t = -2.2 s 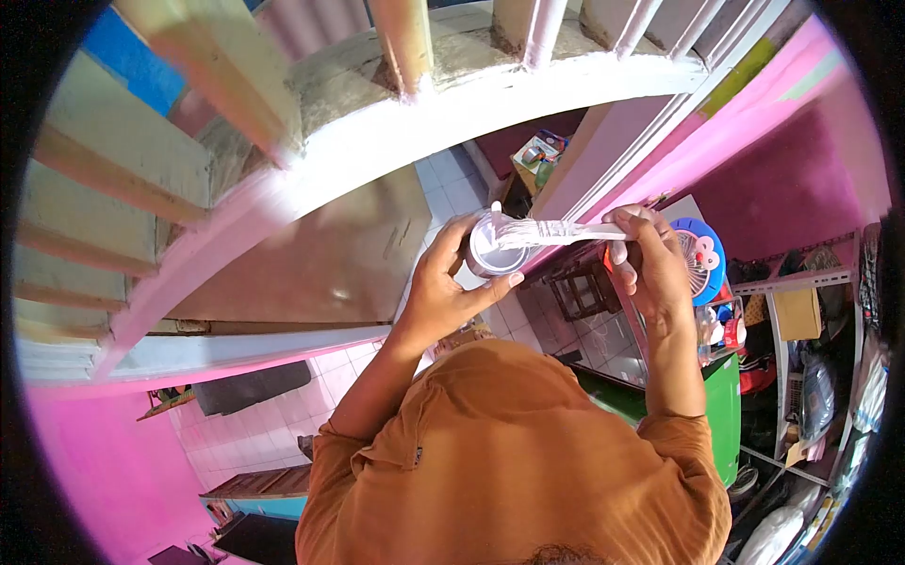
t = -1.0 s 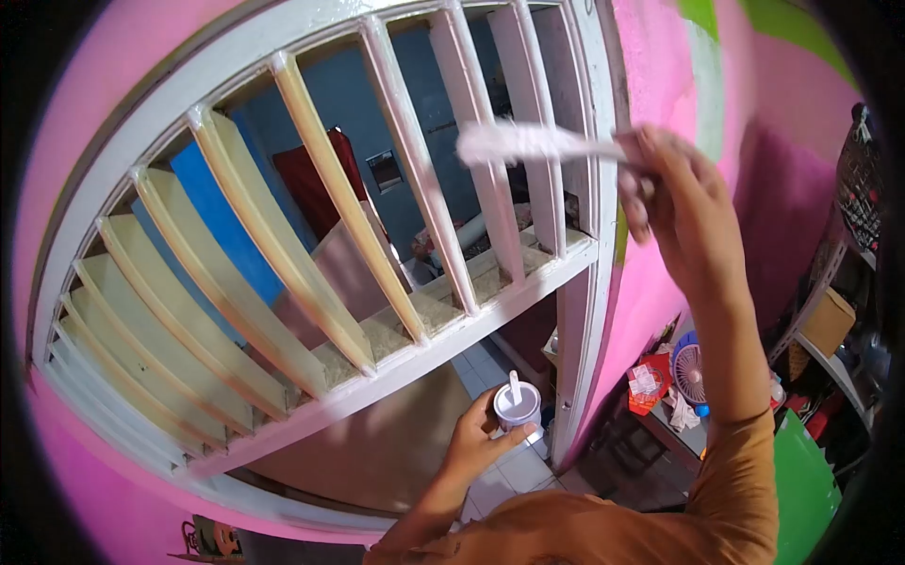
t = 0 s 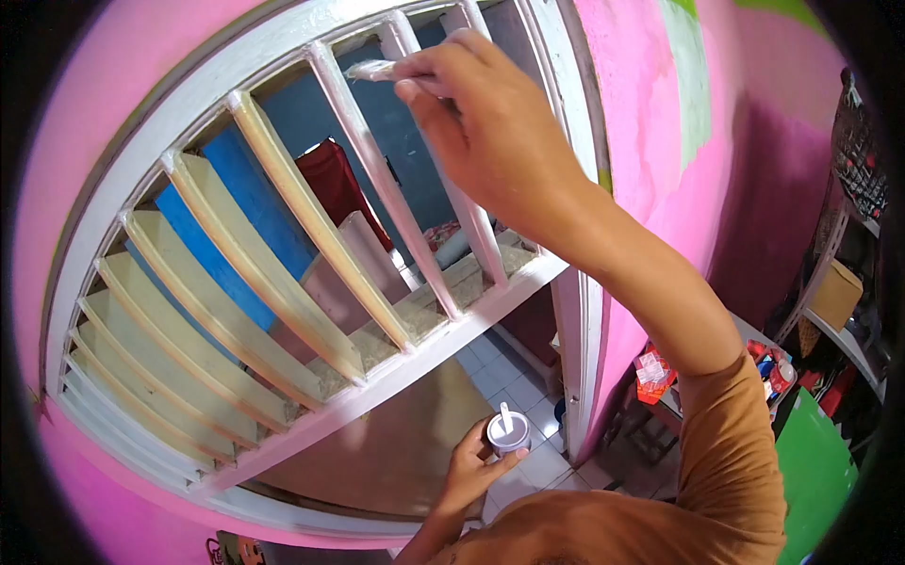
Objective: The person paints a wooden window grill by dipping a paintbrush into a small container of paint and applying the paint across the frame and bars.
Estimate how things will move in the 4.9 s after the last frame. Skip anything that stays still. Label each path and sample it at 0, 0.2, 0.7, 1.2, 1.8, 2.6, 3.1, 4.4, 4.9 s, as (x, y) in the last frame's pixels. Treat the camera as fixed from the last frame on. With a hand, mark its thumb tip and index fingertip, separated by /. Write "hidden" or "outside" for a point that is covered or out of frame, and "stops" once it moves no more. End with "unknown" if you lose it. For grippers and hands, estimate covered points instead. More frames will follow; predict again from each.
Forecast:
paint-covered paintbrush: (403, 73) (402, 48) (391, 48) (454, 37) (371, 74) (373, 88) (429, 86) (392, 53) (403, 60)
small paint container with stirrer: (509, 434) (510, 435) (506, 434) (505, 436) (497, 441) (493, 439) (482, 446) (486, 445) (489, 442)
left hand: (525, 452)/(508, 419) (527, 451)/(511, 419) (524, 451)/(507, 420) (523, 451)/(507, 421) (516, 454)/(501, 428) (509, 455)/(495, 428) (502, 460)/(488, 434) (504, 456)/(485, 432) (508, 458)/(494, 434)
right hand: (413, 90)/(416, 79) (408, 59)/(407, 48) (419, 61)/(422, 46) (456, 59)/(454, 40) (375, 86)/(368, 66) (393, 114)/(381, 88) (476, 124)/(465, 95) (400, 85)/(408, 76) (418, 87)/(420, 68)

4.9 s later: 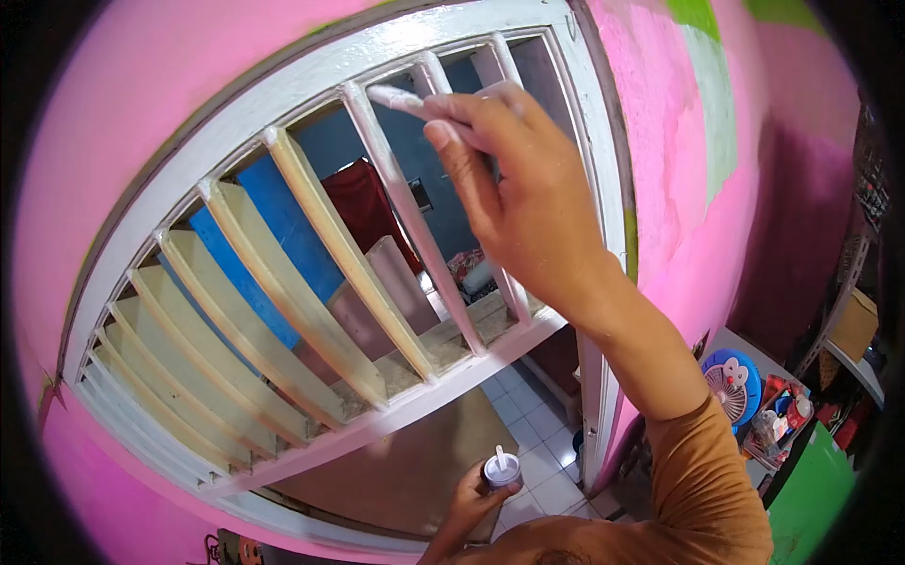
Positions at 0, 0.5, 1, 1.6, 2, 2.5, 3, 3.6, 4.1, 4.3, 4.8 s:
paint-covered paintbrush: (431, 113) (497, 135) (483, 92) (484, 93) (535, 101) (504, 105) (473, 107) (497, 171) (511, 165) (518, 172) (517, 200)
right hand: (446, 141)/(448, 121) (523, 145)/(520, 125) (491, 92)/(492, 123) (502, 101)/(492, 115) (570, 103)/(547, 131) (516, 108)/(520, 139) (488, 96)/(486, 126) (510, 158)/(514, 180) (525, 161)/(528, 190) (528, 177)/(534, 192) (533, 213)/(533, 229)

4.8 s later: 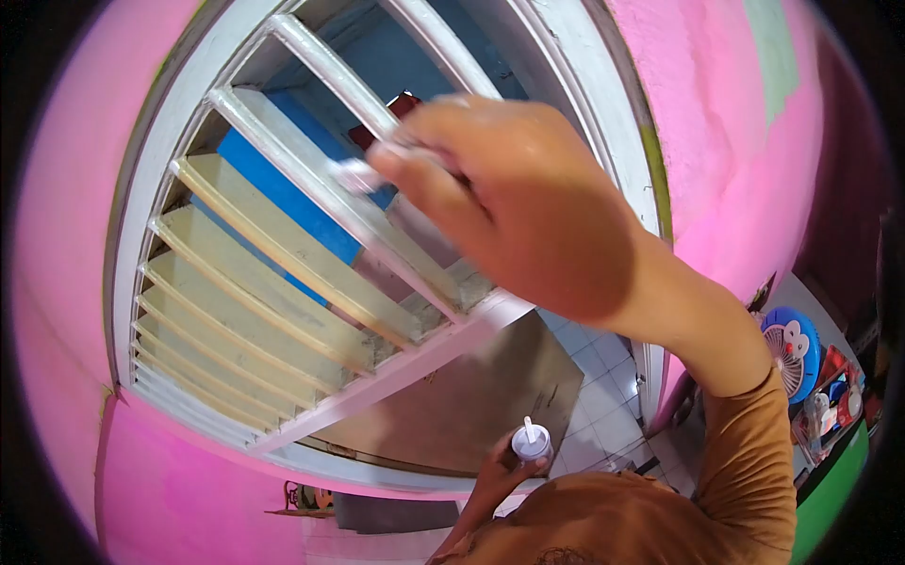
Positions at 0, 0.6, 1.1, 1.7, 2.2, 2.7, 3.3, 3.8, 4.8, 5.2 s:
paint-covered paintbrush: (382, 164) (345, 145) (384, 207) (476, 265) (469, 281) (465, 277) (480, 284) (481, 299) (485, 350) (461, 343)
right hand: (400, 180)/(432, 194) (368, 147)/(397, 162) (413, 220)/(424, 213) (517, 296)/(501, 266) (509, 325)/(471, 293) (507, 322)/(450, 287) (516, 324)/(468, 290) (513, 347)/(478, 316) (525, 390)/(478, 361) (505, 390)/(453, 352)

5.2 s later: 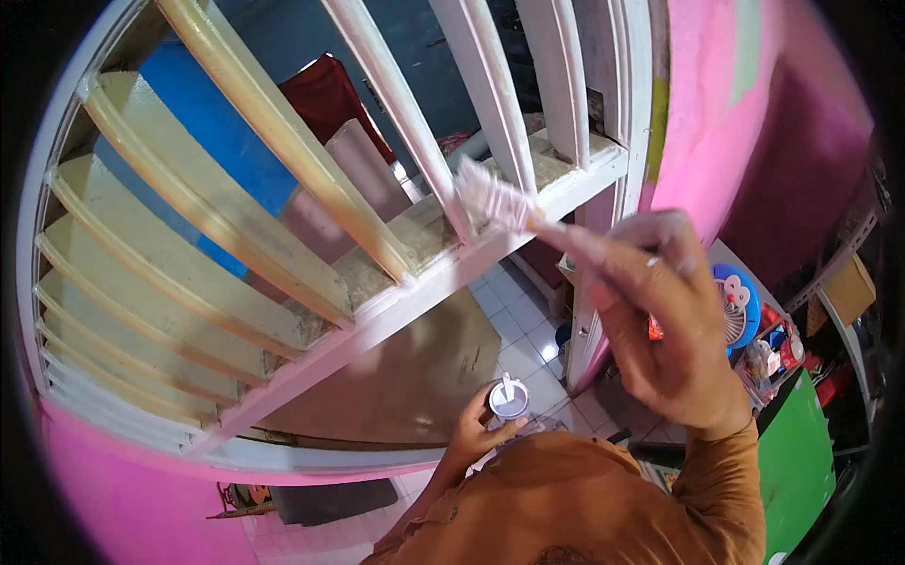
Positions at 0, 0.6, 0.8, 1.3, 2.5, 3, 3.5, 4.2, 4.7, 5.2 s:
paint-covered paintbrush: (559, 234) (586, 314) (556, 358) (522, 355) (593, 302) (600, 221) (592, 199) (572, 185) (551, 201) (565, 201)
small paint container with stirrer: (509, 403) (504, 389) (510, 377) (509, 363) (524, 328) (531, 321) (518, 340) (511, 351) (507, 356) (508, 360)
left hand: (525, 421)/(510, 382) (519, 410)/(499, 367) (523, 398)/(502, 352) (523, 387)/(506, 341) (541, 355)/(520, 298) (549, 351)/(529, 292) (538, 363)/(516, 313) (529, 371)/(506, 329) (524, 375)/(502, 334) (525, 380)/(504, 338)
right hand: (603, 291)/(565, 239) (642, 347)/(630, 310) (604, 368)/(594, 345) (553, 361)/(534, 346) (647, 279)/(631, 290) (659, 213)/(640, 210) (621, 211)/(622, 193) (595, 227)/(592, 191) (570, 237)/(564, 198) (586, 243)/(578, 201)

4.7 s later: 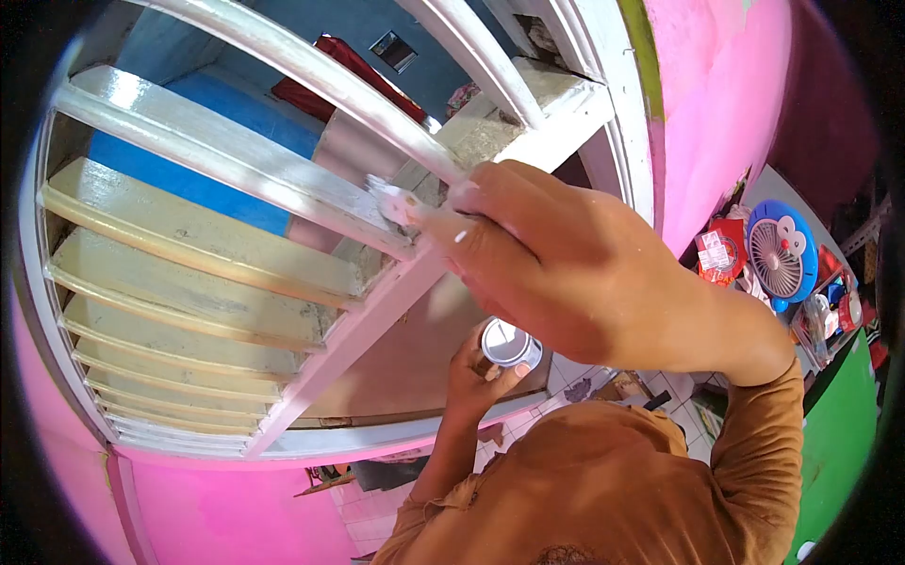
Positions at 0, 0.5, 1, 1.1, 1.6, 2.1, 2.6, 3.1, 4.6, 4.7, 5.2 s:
paint-covered paintbrush: (438, 219) (456, 216) (467, 223) (465, 250) (477, 247) (388, 188) (475, 261) (470, 301) (397, 221) (469, 204) (526, 235)
small paint container with stirrer: (509, 345) (510, 349) (511, 351) (512, 351) (509, 353) (514, 356) (506, 361) (509, 364) (503, 374) stops
left hand: (527, 365)/(505, 319) (528, 372)/(507, 324) (528, 373)/(508, 325) (527, 375)/(507, 327) (524, 375)/(506, 328) (529, 378)/(510, 331) (523, 383)/(507, 337) (524, 388)/(508, 343) (516, 397)/(503, 354) (516, 398)/(502, 355) (519, 400)/(499, 361)
right hand: (491, 253)/(442, 219) (508, 262)/(464, 218) (529, 274)/(481, 226) (520, 293)/(472, 257) (526, 296)/(486, 253) (464, 241)/(394, 195) (538, 296)/(506, 265) (536, 335)/(497, 317) (466, 379)/(501, 246) (575, 326)/(610, 257) (620, 278)/(623, 260)

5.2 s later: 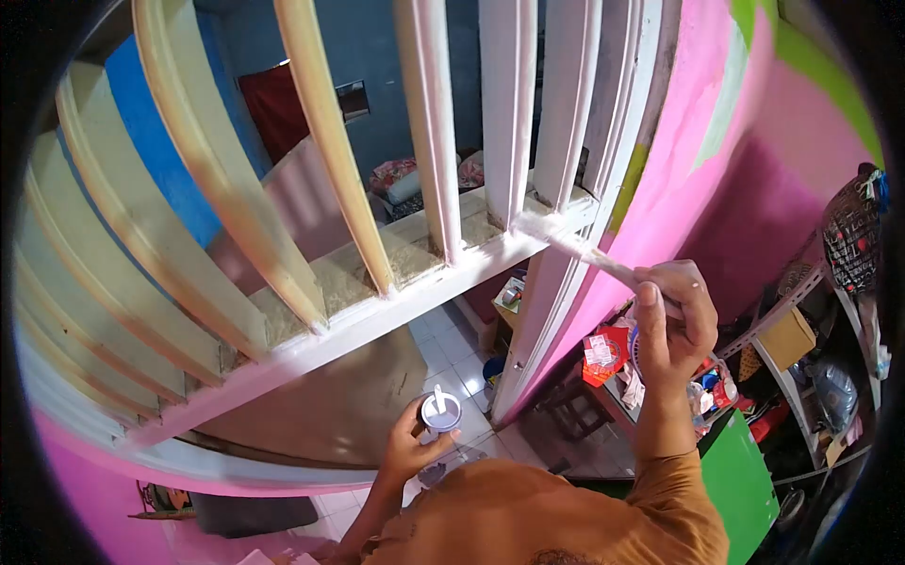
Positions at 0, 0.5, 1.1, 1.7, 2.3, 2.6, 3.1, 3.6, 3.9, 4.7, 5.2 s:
paint-covered paintbrush: (597, 258) (627, 107) (632, 89) (635, 144) (651, 7) (637, 151) (753, 79) (644, 297) (618, 329) (560, 353) (474, 376)
small paint container with stirrer: (441, 414) (443, 413) (440, 413) (434, 413) (441, 414) (435, 413) (443, 410) (454, 404) (464, 402) (460, 389) (448, 388)
left hand: (458, 433)/(439, 398) (460, 433)/(440, 395) (459, 433)/(440, 395) (451, 432)/(435, 397) (457, 436)/(441, 397) (453, 434)/(437, 397) (459, 430)/(441, 390) (469, 424)/(451, 386) (478, 423)/(459, 385) (477, 412)/(448, 368) (464, 411)/(438, 361)
right hand: (644, 282)/(648, 273) (660, 100)/(674, 100) (670, 65)/(670, 70) (684, 117)/(684, 116) (724, 20)/(716, 22) (685, 138)/(682, 139) (816, 128)/(785, 107) (684, 312)/(673, 303) (652, 343)/(645, 331) (607, 341)/(596, 339) (495, 367)/(490, 359)

